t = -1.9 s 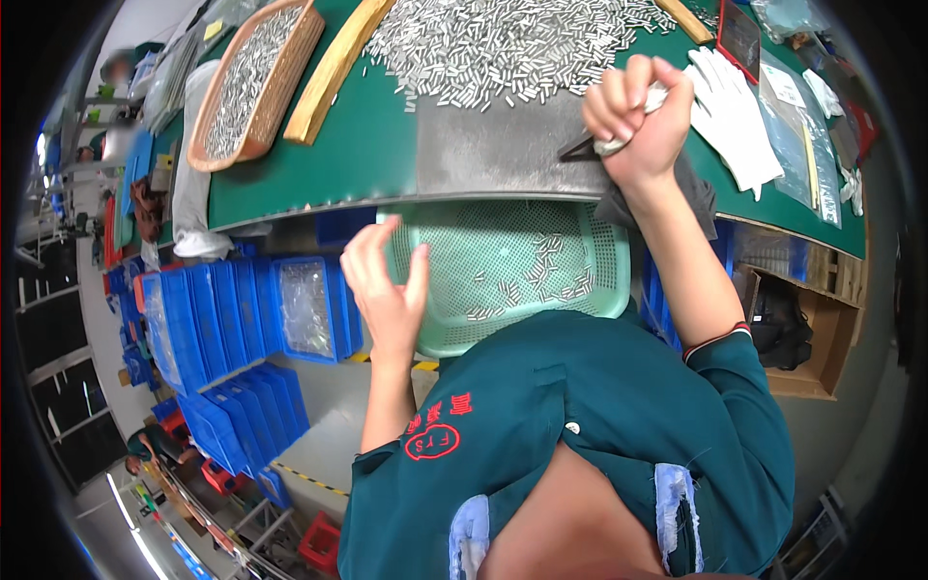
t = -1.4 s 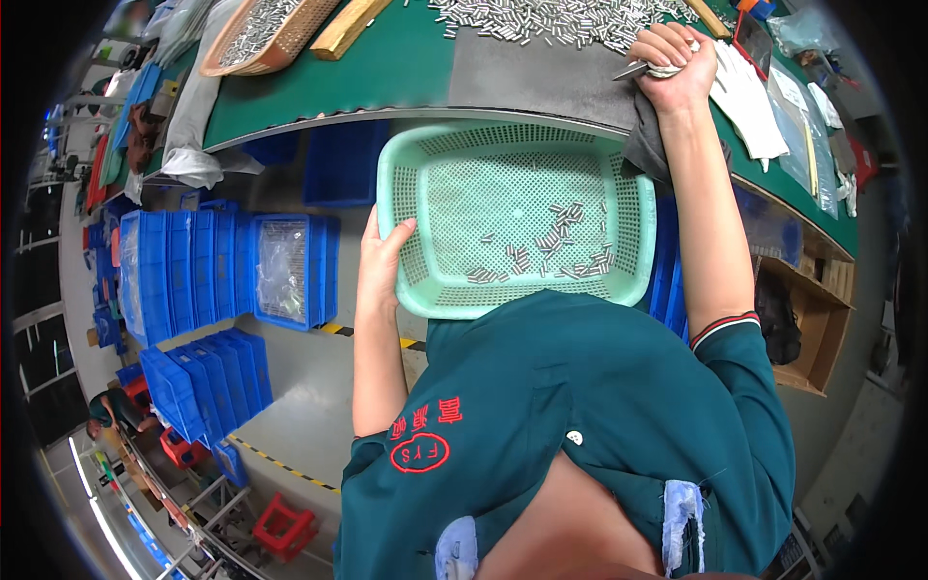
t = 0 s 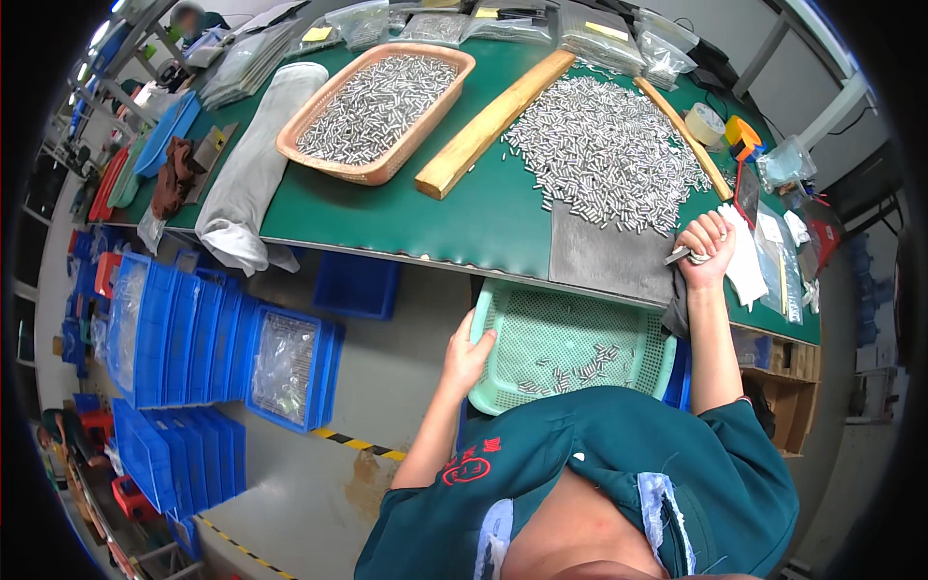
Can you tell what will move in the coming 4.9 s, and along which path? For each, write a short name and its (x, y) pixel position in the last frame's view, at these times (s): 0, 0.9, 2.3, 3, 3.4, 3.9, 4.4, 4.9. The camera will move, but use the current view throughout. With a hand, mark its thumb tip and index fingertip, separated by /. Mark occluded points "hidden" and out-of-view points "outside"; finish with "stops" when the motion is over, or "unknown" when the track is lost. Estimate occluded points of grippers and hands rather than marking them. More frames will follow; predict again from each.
green plastic mesh basket: (571, 348) (560, 359) (573, 347) (591, 360) stops
left hand: (493, 330)/(487, 306) (473, 365)/(461, 343) (580, 409)/(577, 401) (601, 162)/(613, 151) (601, 179)/(623, 181) (608, 189)/(629, 179) (570, 155)/(586, 149) (576, 131)/(596, 121)
right hand: (721, 213)/(724, 237) (728, 203)/(720, 229) (718, 203)/(704, 224) (716, 215)/(703, 240) (713, 214)/(699, 239) (708, 218)/(693, 244) (707, 220)/(691, 247) (742, 228)/(727, 247)

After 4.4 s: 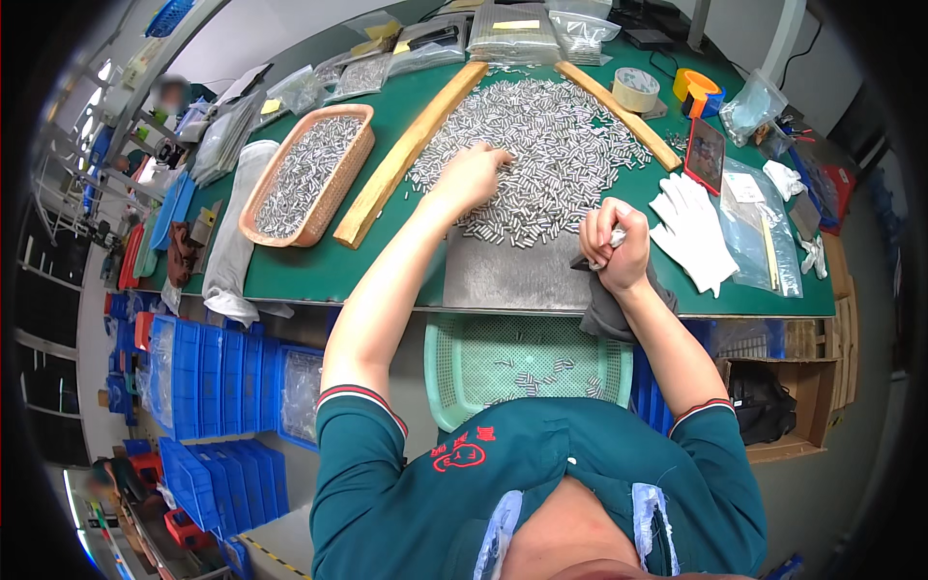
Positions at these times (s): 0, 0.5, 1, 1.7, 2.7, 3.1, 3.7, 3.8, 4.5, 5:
cloth-wrapped metal deburring blade: (600, 254) (632, 240) (642, 238) (644, 238) (643, 238) (641, 230) (660, 233) (646, 226) (626, 216) (614, 238)
left hand: (486, 171)/(507, 159) (490, 144)/(513, 126) (518, 170)/(544, 163) (556, 216)/(548, 215) (521, 225)/(517, 220) (535, 293)/(535, 278) (521, 433)/(529, 412) (521, 433)/(528, 414) (522, 422)/(523, 410) (528, 417)/(532, 406)
right hand: (620, 203)/(609, 239) (678, 200)/(658, 227) (698, 206)/(677, 225) (700, 208)/(679, 225) (695, 205)/(675, 224) (692, 193)/(672, 214) (633, 215)/(635, 231) (621, 222)/(631, 222) (605, 218)/(616, 210) (646, 161)/(609, 204)

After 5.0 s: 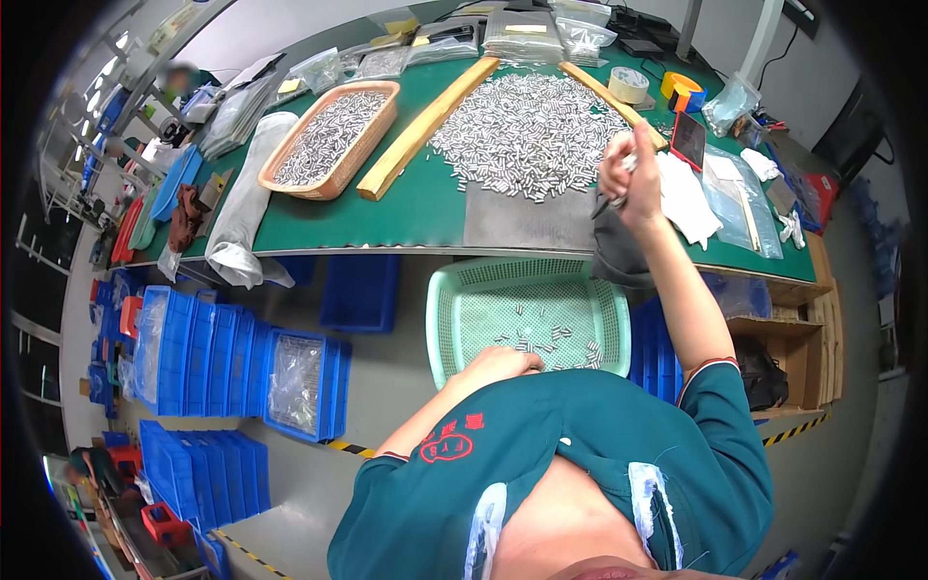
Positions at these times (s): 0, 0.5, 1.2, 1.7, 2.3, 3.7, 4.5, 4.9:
cloth-wrapped metal deburring blade: (619, 186) (603, 200) (612, 206) stops
small metal tube: hidden hidden (544, 219) (564, 236) stops
left hand: (539, 374)/(540, 365) (524, 208)/(521, 202) (536, 221)/(533, 214) (558, 243)/(555, 236) (557, 243)/(552, 239) (556, 242)/(546, 231) (556, 246)/(549, 242) (558, 246)/(550, 242)
right hand: (642, 124)/(614, 158) (626, 156)/(610, 187) (635, 168)/(619, 198) (630, 171)/(614, 207) (620, 176)/(606, 209) stops

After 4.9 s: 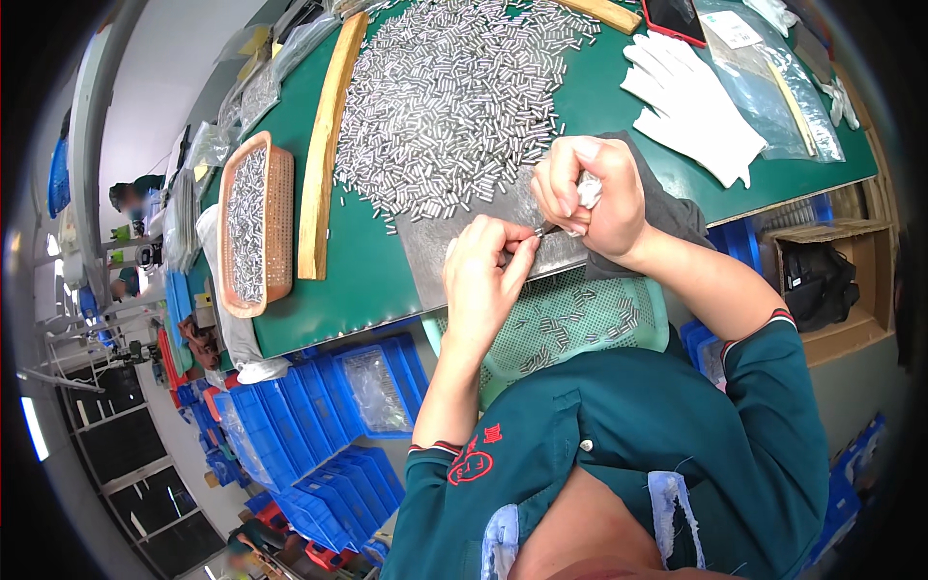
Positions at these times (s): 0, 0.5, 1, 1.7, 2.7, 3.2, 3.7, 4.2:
small metal tube: (538, 232) (544, 259) hidden hidden hidden hidden hidden hidden
left hand: (534, 244)/(523, 244) (537, 269)/(532, 261) (490, 208)/(484, 198) (537, 238)/(527, 228) (532, 237)/(532, 227) (536, 238)/(523, 233) stops
right hand: (581, 142)/(570, 205) (581, 149)/(579, 210) (587, 142)/(584, 203) (593, 148)/(578, 208) (586, 138)/(579, 199) (581, 140)/(577, 202) (564, 165)/(561, 224) (587, 142)/(573, 202)

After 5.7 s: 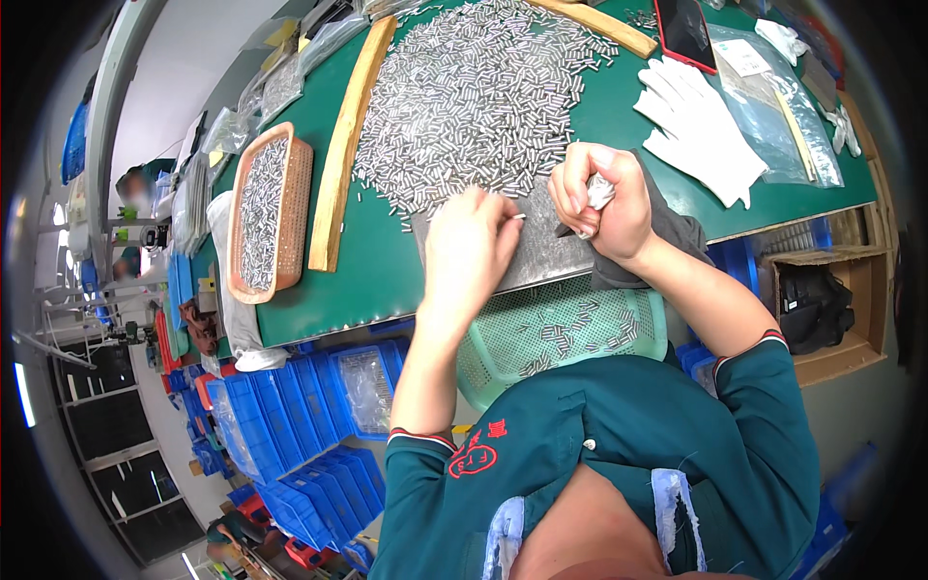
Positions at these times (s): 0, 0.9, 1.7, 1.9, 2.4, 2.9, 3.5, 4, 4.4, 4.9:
cloth-wrapped metal deburring blade: (586, 212) (586, 212) (581, 216) (585, 215) (584, 214) (575, 224) (586, 216) (587, 218) (578, 237) (586, 221)
small metal tube: (519, 216) (530, 207) (543, 236) (544, 236) (545, 236) (544, 235) (536, 238) (545, 239) stops
left hand: (515, 225)/(507, 217) (528, 229)/(518, 210) (538, 246)/(528, 239) (537, 247)/(529, 243) stops
right hand: (596, 144)/(585, 200) (597, 151)/(579, 207) (591, 157)/(577, 210) (597, 157)/(577, 211) (596, 152)/(582, 208) (581, 175)/(565, 227) (601, 153)/(585, 207) (592, 162)/(585, 213) (576, 195)/(570, 241) (598, 165)/(582, 217)

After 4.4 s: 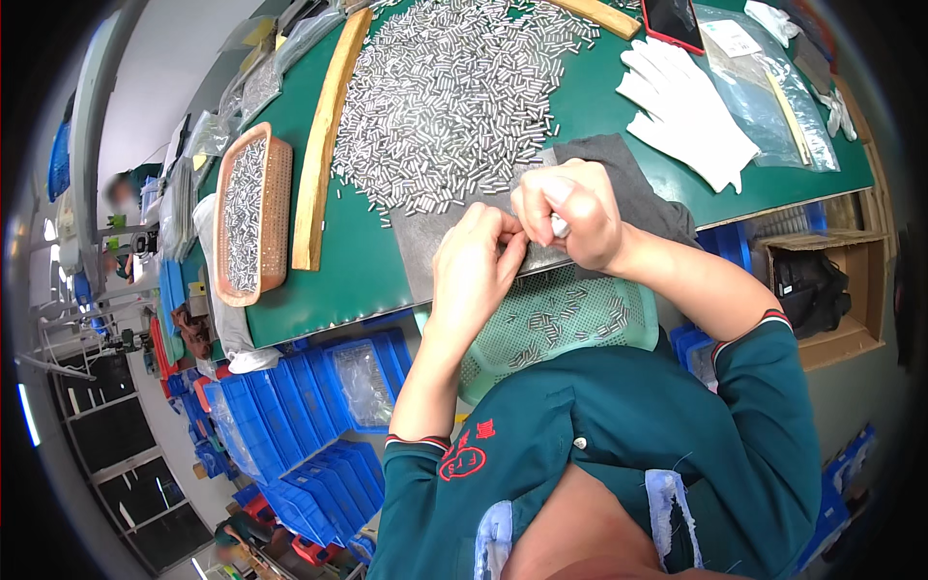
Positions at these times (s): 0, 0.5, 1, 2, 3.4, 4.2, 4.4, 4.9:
cloth-wrapped metal deburring blade: (555, 228) (563, 211) (566, 209) (565, 206) (564, 207) (568, 203) (565, 211) (571, 195)
small metal tube: (527, 229) (528, 228) (544, 290) hidden hidden hidden hidden hidden
small metal tube: hidden hidden hidden (516, 224) (531, 222) (535, 220) (536, 221) hidden
left hand: (520, 238)/(510, 236) (522, 242)/(513, 237) (521, 273)/(517, 264) (513, 235)/(501, 226) (527, 234)/(514, 234) (528, 233)/(519, 231) (529, 234)/(518, 230) (524, 237)/(523, 226)
right hand: (550, 186)/(548, 233) (573, 153)/(559, 207) (578, 150)/(566, 204) (581, 140)/(562, 199) (568, 155)/(557, 207) (584, 143)/(565, 198) (573, 162)/(559, 214) (588, 124)/(572, 180)

